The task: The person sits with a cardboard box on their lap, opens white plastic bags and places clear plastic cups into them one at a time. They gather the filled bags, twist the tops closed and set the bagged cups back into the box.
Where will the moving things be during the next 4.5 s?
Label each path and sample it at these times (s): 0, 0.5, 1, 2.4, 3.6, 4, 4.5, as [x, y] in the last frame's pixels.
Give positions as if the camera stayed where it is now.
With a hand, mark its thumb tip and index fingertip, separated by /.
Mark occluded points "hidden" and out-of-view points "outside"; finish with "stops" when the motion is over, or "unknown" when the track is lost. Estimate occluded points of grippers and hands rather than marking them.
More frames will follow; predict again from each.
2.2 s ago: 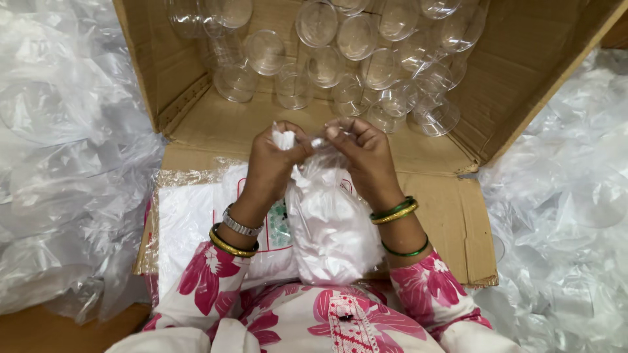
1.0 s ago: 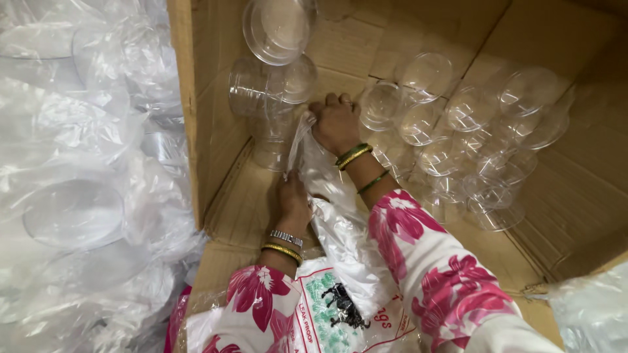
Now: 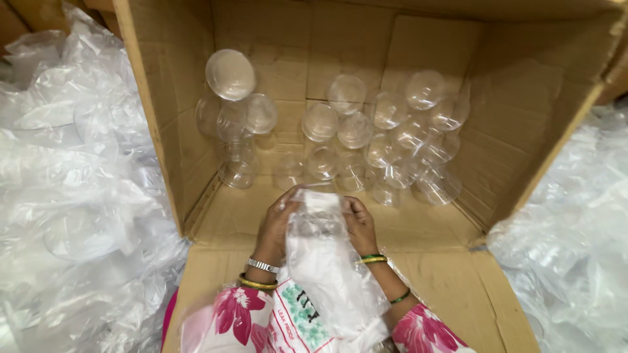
bunch of white plastic bags: [329, 275] [349, 296] [373, 298] [330, 305] [310, 276] [328, 297] [345, 294]
thin translucent plastic bag: [319, 226] [413, 284] [614, 220] hidden hidden hidden hidden
thin translucent plastic bag: hidden hidden hidden hidden [289, 211] [330, 240] [562, 214]
clear plastic cup: [319, 208] [439, 261] [623, 228] hidden hidden hidden hidden
clear plastic cup: hidden hidden hidden hidden [288, 200] [322, 220] hidden
left hand: [297, 201]/[303, 190] [348, 221]/[345, 218] [351, 234]/[353, 189] [302, 230]/[299, 225] [266, 192]/[275, 192] [300, 205]/[305, 204] [322, 222]/[329, 202]
right hand: [342, 210]/[338, 200] [459, 248]/[451, 258] [589, 218]/[612, 208] [345, 226]/[341, 218] [302, 193]/[297, 184] [344, 204]/[333, 195] outside/[615, 229]

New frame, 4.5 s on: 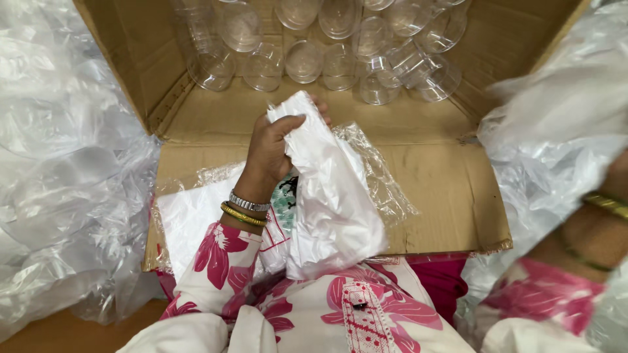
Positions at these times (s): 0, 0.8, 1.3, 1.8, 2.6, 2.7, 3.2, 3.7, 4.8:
bunch of white plastic bags: [329, 191] [324, 195] [312, 181] [299, 173] [316, 169] [320, 158] [319, 168] [312, 176] [336, 204]
thin translucent plastic bag: hidden hidden [302, 144] [291, 99] [295, 88] [287, 90] [287, 107] [291, 119] hidden
left hand: [301, 118]/[309, 98] [297, 125]/[290, 116] [272, 102]/[283, 113] [251, 63]/[277, 71] [271, 102]/[275, 96] [272, 105]/[268, 97] [270, 111]/[271, 125] [265, 98]/[264, 112] [310, 119]/[323, 120]
right hand: outside/[624, 114] [346, 119]/[346, 114] [322, 99]/[316, 111] [315, 80]/[311, 81] [313, 29]/[315, 36] [312, 51]/[313, 33] [295, 68]/[283, 52] [307, 100]/[302, 99] [584, 110]/[570, 111]

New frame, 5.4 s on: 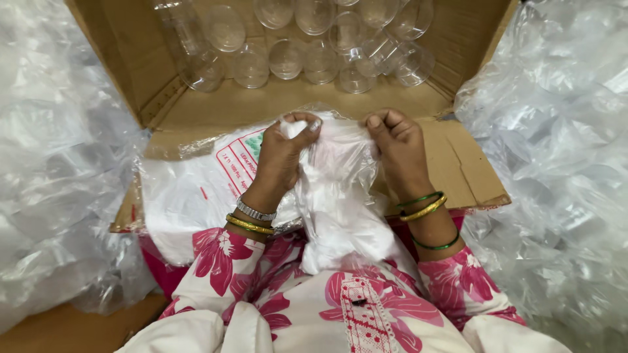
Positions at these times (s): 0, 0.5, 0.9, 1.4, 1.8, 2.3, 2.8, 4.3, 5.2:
bunch of white plastic bags: [336, 196] [313, 178] [302, 147] [306, 152] [323, 171] [344, 208] [236, 200] [288, 209] [273, 190]
thin translucent plastic bag: [343, 147] [332, 114] [280, 96] [261, 115] [312, 129] [426, 195] hidden hidden hidden
clear plastic cup: hidden hidden hidden hidden [317, 123] [447, 165] hidden hidden hidden
left hand: [316, 125]/[311, 120] [284, 104]/[284, 111] [249, 96]/[259, 102] [256, 108]/[261, 112] [305, 106]/[315, 104] [346, 134]/[349, 127] [180, 137]/[196, 81] [302, 147]/[298, 132] [258, 81]/[278, 90]
right hand: [373, 120]/[366, 127] [368, 66]/[370, 61] [275, 64]/[269, 45] [270, 83]/[267, 69] [341, 107]/[340, 98] [450, 152]/[447, 135] [542, 67]/[575, 37] [311, 159]/[308, 146] [351, 40]/[342, 45]

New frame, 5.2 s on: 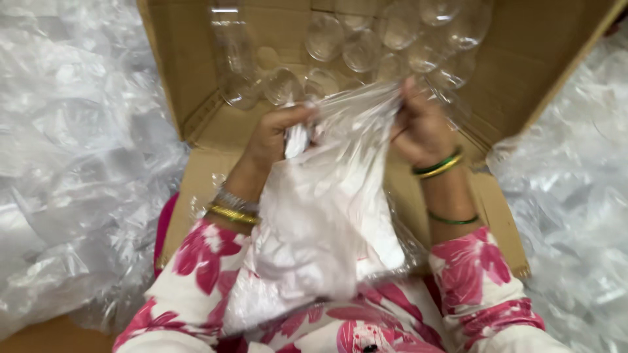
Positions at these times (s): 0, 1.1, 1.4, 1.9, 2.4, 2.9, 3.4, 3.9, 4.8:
bunch of white plastic bags: [304, 221] [322, 187] [322, 202] [336, 216] [320, 169] [359, 220] [354, 217] [328, 192] [340, 197]
thin translucent plastic bag: [353, 137] [287, 132] [327, 129] [492, 183] hidden hidden hidden hidden hidden
thin translucent plastic bag: hidden hidden hidden hidden hidden hidden [360, 170] [362, 128] [347, 147]
clear plastic cup: [283, 88] [284, 120] [323, 117] [519, 164] hidden hidden hidden hidden hidden
clear plastic cup: hidden hidden hidden hidden hidden hidden [356, 99] [356, 99] [348, 129]
left hand: [308, 111]/[324, 122] [267, 126]/[275, 133] [293, 101]/[307, 107] [359, 146]/[355, 117] [413, 171]/[417, 167] [399, 129]/[398, 119] [343, 141]/[338, 135] [334, 112]/[335, 117] [342, 114]/[336, 102]
right hand: [403, 84]/[395, 88] [296, 111]/[289, 103] [342, 105]/[343, 96] [567, 162]/[548, 159] [612, 145]/[606, 144] [405, 149]/[410, 141] [385, 144]/[380, 139] [400, 107]/[400, 103] [352, 134]/[356, 120]

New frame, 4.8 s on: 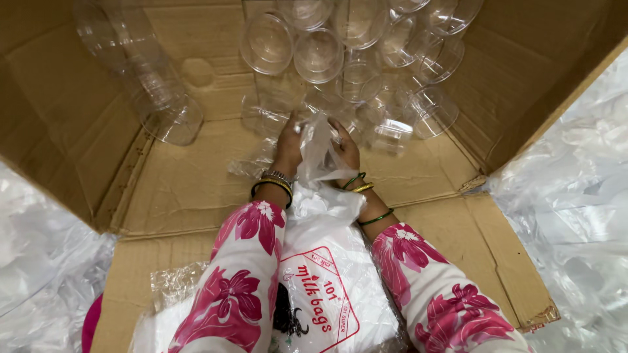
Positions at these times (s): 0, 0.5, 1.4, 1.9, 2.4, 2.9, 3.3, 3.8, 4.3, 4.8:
bunch of white plastic bags: [319, 211] [316, 220] [375, 307] [368, 304] [342, 288] [323, 201] [309, 184] [319, 186] [354, 260] [382, 306]
thin translucent plastic bag: [319, 152] [338, 138] outside hidden hidden hidden hidden hidden hidden hidden
thin translucent plastic bag: hidden hidden hidden hidden [336, 241] [288, 124] [280, 131] [306, 155] [386, 182] [523, 236]
clear plastic cup: [317, 132] [336, 123] hidden hidden hidden hidden hidden hidden hidden hidden
clear plastic cup: hidden hidden [275, 62] [275, 62] [275, 62] [275, 62] [280, 62] [302, 142] [361, 189] [574, 229]
left hand: [308, 115]/[299, 100] [310, 104]/[312, 101] [366, 237]/[373, 193] [355, 230]/[345, 212] [308, 210]/[308, 205] [258, 119]/[267, 140] [254, 138]/[266, 140] [284, 150]/[294, 149] [324, 164]/[334, 161] [388, 222]/[379, 179]
right hand: [323, 136]/[325, 119] [353, 128]/[351, 116] outside [386, 234]/[386, 215] [358, 207]/[351, 216] [302, 95]/[302, 86] [248, 107]/[235, 74] [299, 122]/[299, 109] [376, 164]/[359, 148] [619, 214]/[604, 223]

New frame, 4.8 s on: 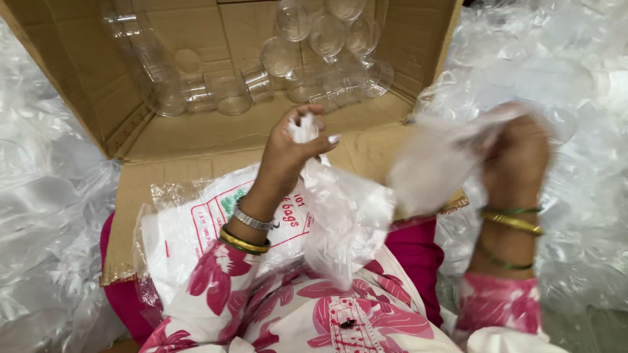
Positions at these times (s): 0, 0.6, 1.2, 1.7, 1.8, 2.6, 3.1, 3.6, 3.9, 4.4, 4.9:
bunch of white plastic bags: [339, 211] [328, 198] [292, 200] [264, 178] [259, 159] [264, 149] [298, 154] [351, 167] [349, 157] [310, 180] [331, 198]
thin translucent plastic bag: hidden hidden [287, 157] [285, 128] [237, 99] [235, 114] [341, 178] [476, 127] [561, 79] hidden hidden
clear plastic cup: [197, 95] [197, 95] [197, 95] [197, 95] [200, 95] [222, 96] [309, 129] [502, 113] hidden hidden hidden
left hand: [332, 139]/[323, 110] [305, 120]/[305, 114] [250, 139]/[245, 131] [226, 110]/[226, 112] [208, 97]/[207, 103] [204, 94]/[213, 105] [268, 112]/[287, 111] [333, 151]/[326, 119] [319, 120]/[334, 117] [295, 151]/[286, 135] [318, 139]/[318, 142]
right hand: [512, 122]/[500, 129] [324, 149]/[324, 140] [289, 108]/[285, 104] [284, 44]/[281, 51] [253, 66]/[256, 58] [238, 88]/[227, 62] [332, 124]/[324, 117] [566, 107]/[542, 117] [549, 76]/[550, 77] [349, 149]/[342, 147] [358, 159]/[352, 157]

